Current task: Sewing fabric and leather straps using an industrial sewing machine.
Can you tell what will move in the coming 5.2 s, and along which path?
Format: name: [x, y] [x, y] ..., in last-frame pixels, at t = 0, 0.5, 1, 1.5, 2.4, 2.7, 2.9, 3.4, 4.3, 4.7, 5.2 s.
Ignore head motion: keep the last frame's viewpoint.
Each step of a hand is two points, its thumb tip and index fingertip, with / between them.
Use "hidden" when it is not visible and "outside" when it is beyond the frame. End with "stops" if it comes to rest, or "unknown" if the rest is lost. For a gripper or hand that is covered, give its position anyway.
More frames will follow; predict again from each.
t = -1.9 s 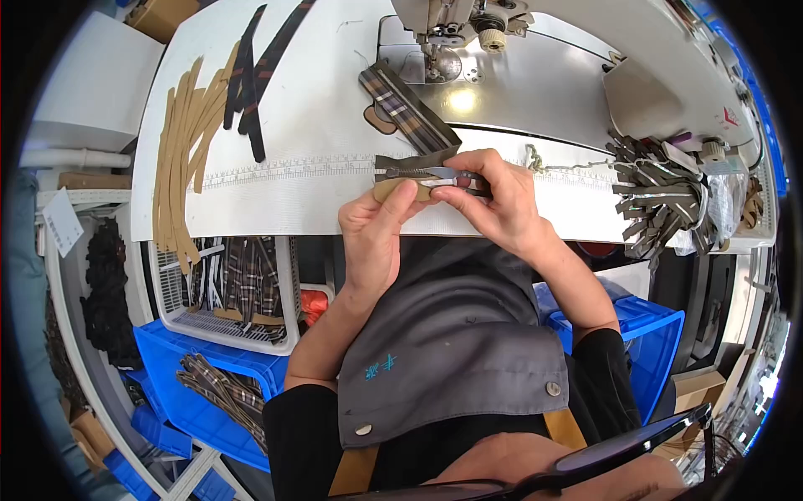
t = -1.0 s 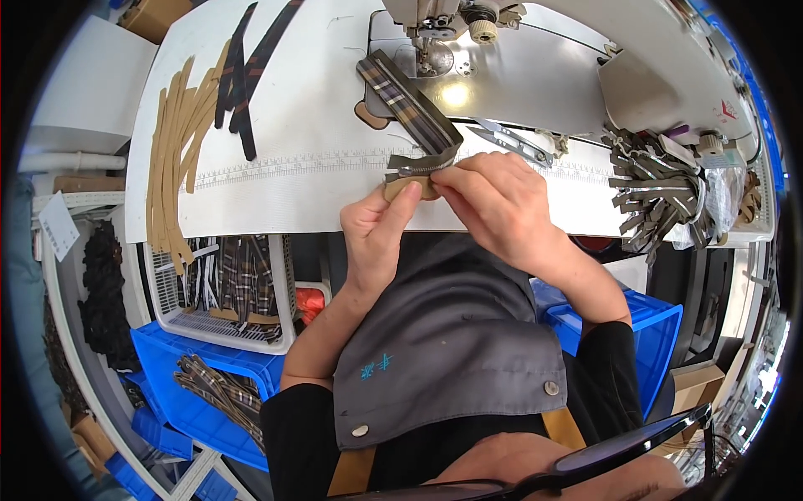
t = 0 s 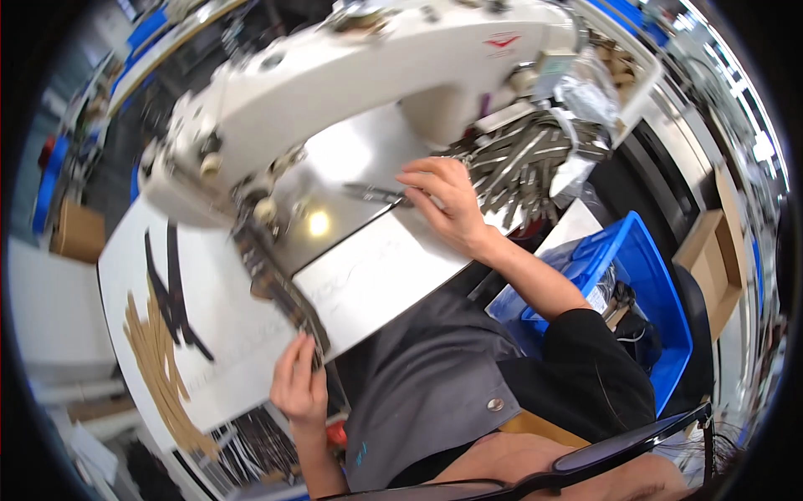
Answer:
plaid fabric strap with zipper and tan backing: [284, 291] [283, 299] [276, 289] [273, 277] [281, 224] [280, 224] [277, 225] [277, 226] [279, 228] [283, 222] [284, 222]
left hand: [313, 361]/[307, 339] [315, 374]/[319, 351] [295, 361]/[296, 337] [291, 341]/[286, 320] [285, 261]/[282, 240] [291, 270]/[280, 247] [288, 255]/[279, 241] [281, 252]/[280, 243] [281, 251]/[277, 251] [272, 240]/[267, 232] [273, 234]/[273, 226]
right hand: [414, 195]/[405, 182] [523, 107]/[547, 83] [527, 105]/[547, 78] [356, 276]/[326, 260] [317, 236]/[303, 226] [313, 244]/[302, 237] [304, 235]/[300, 228] [305, 239]/[302, 232] [314, 264]/[289, 254] [305, 255]/[286, 236] [309, 259]/[288, 234]

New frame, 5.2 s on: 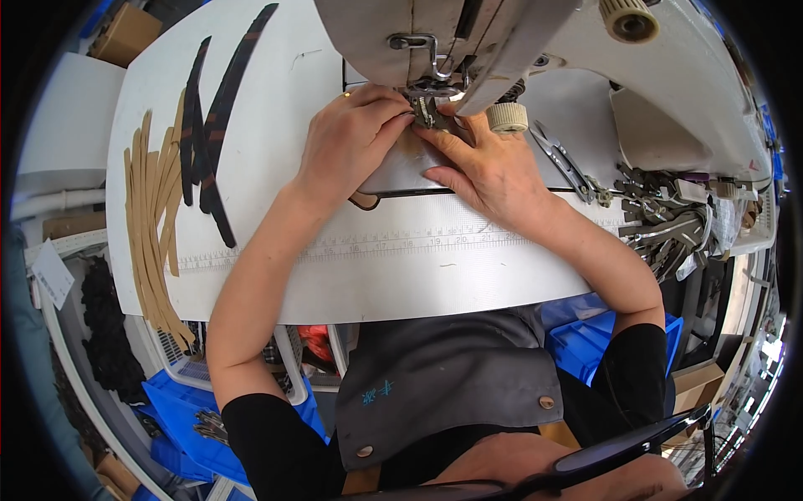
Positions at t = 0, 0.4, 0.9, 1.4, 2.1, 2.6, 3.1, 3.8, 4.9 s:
left hand: [402, 119]/[405, 109] [405, 135]/[406, 120] [411, 162]/[417, 132] stops
right hand: [431, 177]/[425, 133] [431, 191]/[422, 147] [459, 118]/[465, 105] [477, 123]/[481, 120] [472, 130]/[473, 132] [587, 116]/[585, 119] unknown

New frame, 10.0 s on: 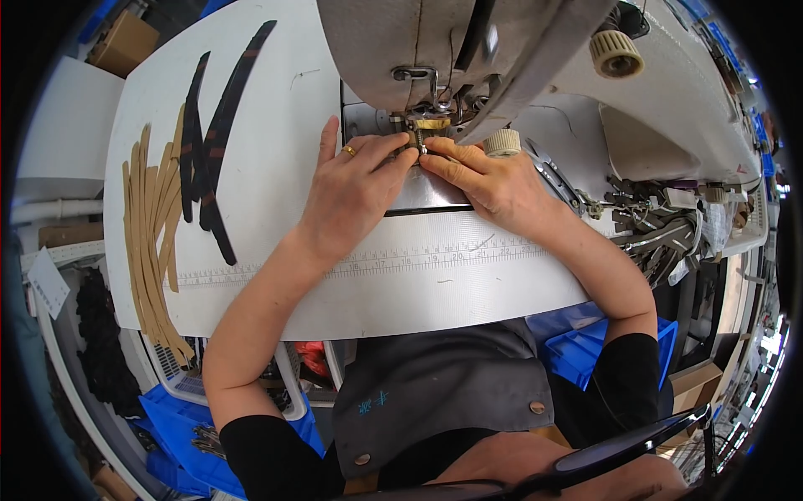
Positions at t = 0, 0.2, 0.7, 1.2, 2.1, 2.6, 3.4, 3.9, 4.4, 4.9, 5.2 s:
plaid fabric strap with zipper and tan backing: [418, 138] [417, 137] [418, 133] [421, 136] [415, 136] [412, 135] [410, 132] [351, 122] [290, 117] [331, 286] [339, 299]
left hand: [398, 172]/[407, 153] [398, 169]/[407, 149] [397, 163]/[408, 143] [397, 161]/[403, 145] [397, 174]/[403, 149] [397, 168]/[398, 145] [389, 145]/[391, 124] [280, 80]/[282, 68] [249, 98]/[261, 86] [324, 292]/[341, 270] [338, 316]/[336, 307]
right hand: [456, 179]/[428, 158] [456, 178]/[428, 153] [457, 175]/[428, 146] [469, 139]/[458, 137] [450, 171]/[426, 152] [450, 165]/[435, 151] [450, 153]/[438, 135] [454, 166]/[436, 143] [457, 166]/[445, 145] [450, 275]/[422, 260] [545, 184]/[549, 153]

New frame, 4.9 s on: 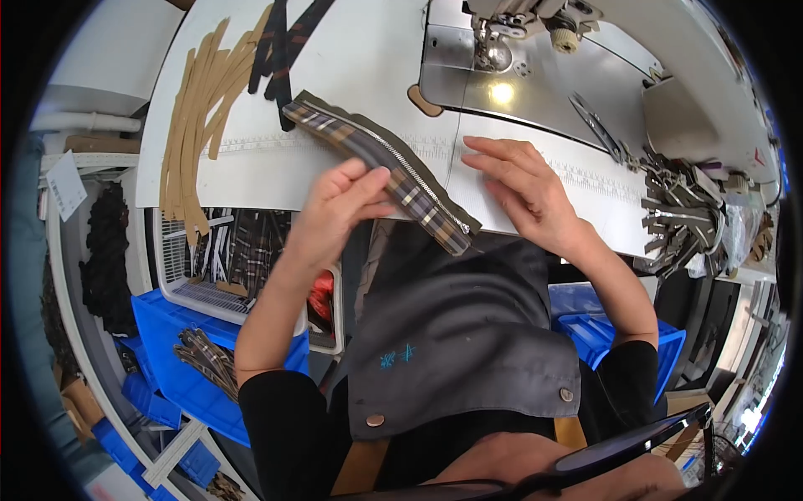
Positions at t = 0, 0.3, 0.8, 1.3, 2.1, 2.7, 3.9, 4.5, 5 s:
plaid fabric strap with zipper and tan backing: [383, 167] [391, 174] [404, 163] [409, 167] [414, 168] [414, 167] [465, 162] [459, 164] [459, 167]
metal thread snips: [597, 128] [592, 122] [545, 177] [479, 222] [508, 224] [501, 220] [568, 159] [547, 177] [540, 172]
left hand: [376, 167]/[395, 157] [385, 192]/[386, 180] [452, 199]/[437, 195] [442, 197]/[442, 191] [466, 213]/[465, 209] [466, 210]/[463, 206] [478, 178]/[481, 158] [490, 170]/[494, 148] [495, 177]/[499, 151]
right hand: [496, 189]/[475, 163] [590, 133]/[596, 106] [536, 195]/[545, 165] [476, 239]/[487, 212] [504, 240]/[512, 216] [496, 231]/[505, 213] [547, 166]/[525, 176] [529, 188]/[555, 168] [525, 178]/[544, 160]

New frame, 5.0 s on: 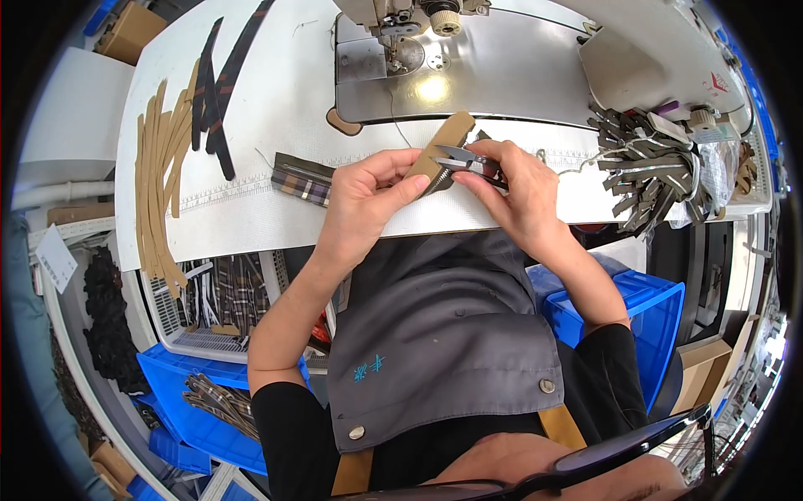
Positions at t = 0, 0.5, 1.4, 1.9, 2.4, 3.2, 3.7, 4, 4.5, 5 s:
plaid fabric strap with zipper and tan backing: [389, 178] [389, 178] [390, 178] [404, 214] [413, 222] [417, 225] [424, 228] [424, 230] stops
metal thread snips: [470, 163] [475, 167] [494, 161] [480, 148] [462, 146] [480, 190] [479, 193] [476, 193] [490, 191] [488, 197]
left hand: [425, 179]/[428, 152] [427, 179]/[429, 149] [422, 183]/[421, 137] [423, 195]/[432, 160] [427, 181]/[430, 174] [433, 190]/[439, 177] [432, 192]/[439, 182] [430, 187]/[436, 181] [426, 189]/[435, 182] [446, 214]/[447, 179]
right hand: [459, 172]/[474, 149] [463, 183]/[484, 152] [460, 182]/[473, 154] [453, 167]/[467, 195] [454, 169]/[457, 187] [479, 202]/[492, 184] [480, 203]/[491, 186] [474, 202]/[490, 189] [485, 201]/[496, 186] [485, 209]/[498, 188]

